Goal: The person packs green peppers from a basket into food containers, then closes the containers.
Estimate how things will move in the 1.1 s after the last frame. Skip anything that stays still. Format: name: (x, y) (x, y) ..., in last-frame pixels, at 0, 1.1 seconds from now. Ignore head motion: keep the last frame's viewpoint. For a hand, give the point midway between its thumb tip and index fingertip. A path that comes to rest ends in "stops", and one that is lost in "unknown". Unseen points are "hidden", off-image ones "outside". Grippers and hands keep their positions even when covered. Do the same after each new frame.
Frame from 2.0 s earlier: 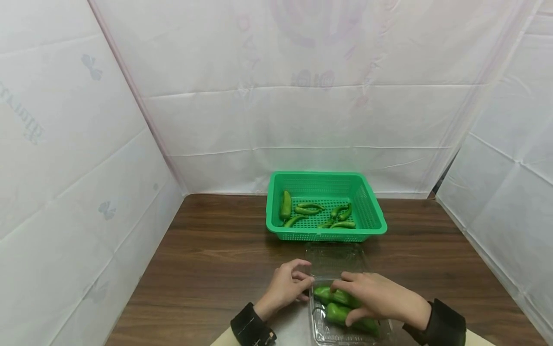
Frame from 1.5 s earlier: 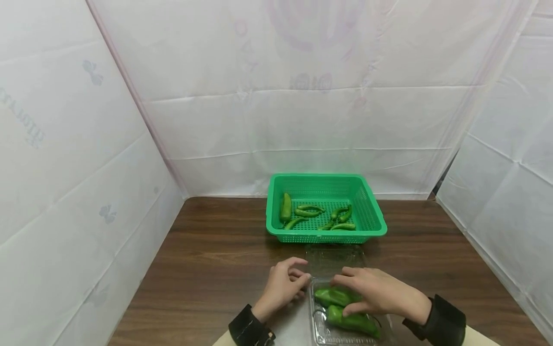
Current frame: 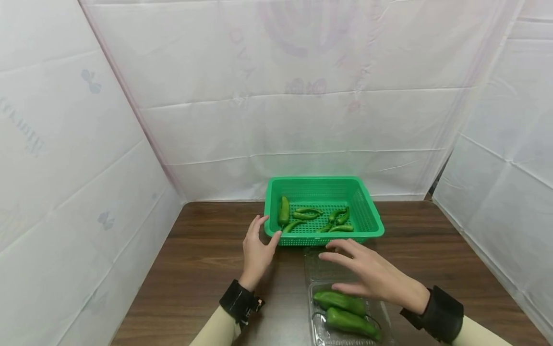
right hand: (320, 274) (300, 219)

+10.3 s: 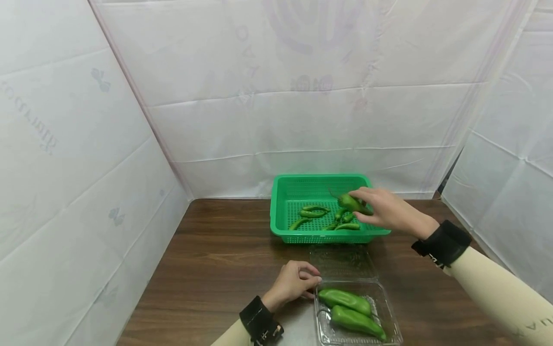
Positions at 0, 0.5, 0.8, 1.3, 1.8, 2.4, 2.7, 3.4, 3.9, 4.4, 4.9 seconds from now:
large green pepper: (353, 204) (349, 223) (344, 243) (342, 278) (344, 304) (349, 318) (356, 329) stops
left hand: (314, 281) (314, 281) (314, 281) (315, 280) (315, 280) (315, 280) (315, 280) (314, 280) (314, 280) (315, 280) (306, 262)
right hand: (344, 207) (339, 226) (333, 244) (327, 278) (328, 303) (332, 315) (337, 329) (337, 333) (337, 333) (337, 333) (333, 325)

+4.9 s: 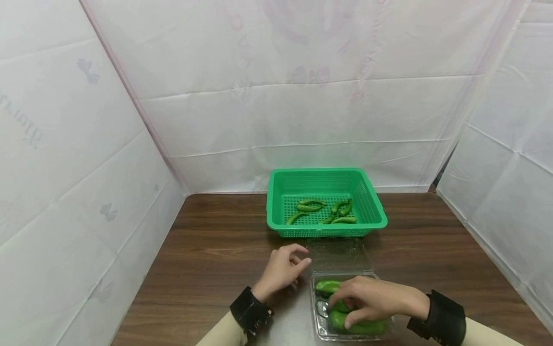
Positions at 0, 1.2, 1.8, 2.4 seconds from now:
left hand: (303, 257) (269, 215) stops
right hand: (330, 318) (332, 306) (331, 286) (328, 230)

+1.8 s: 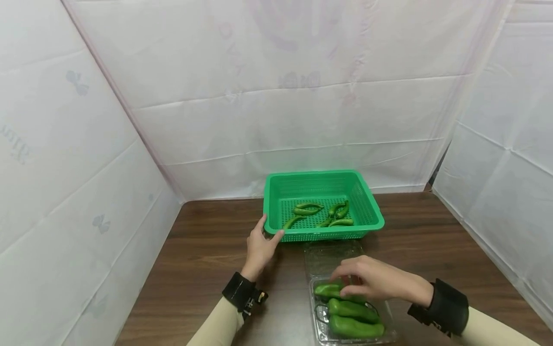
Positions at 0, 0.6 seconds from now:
right hand: (330, 290) (325, 233)

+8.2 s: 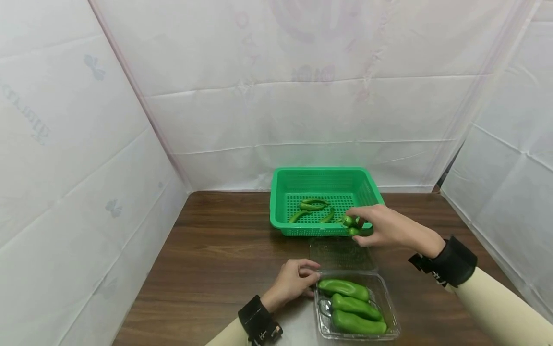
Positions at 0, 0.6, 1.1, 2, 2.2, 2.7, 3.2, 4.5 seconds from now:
bunch of small green peppers: (355, 226) (354, 246) (351, 270) (349, 287) (348, 287) (345, 288) stops
right hand: (342, 230) (342, 249) (339, 275) (340, 292) (339, 293) (338, 293) stops

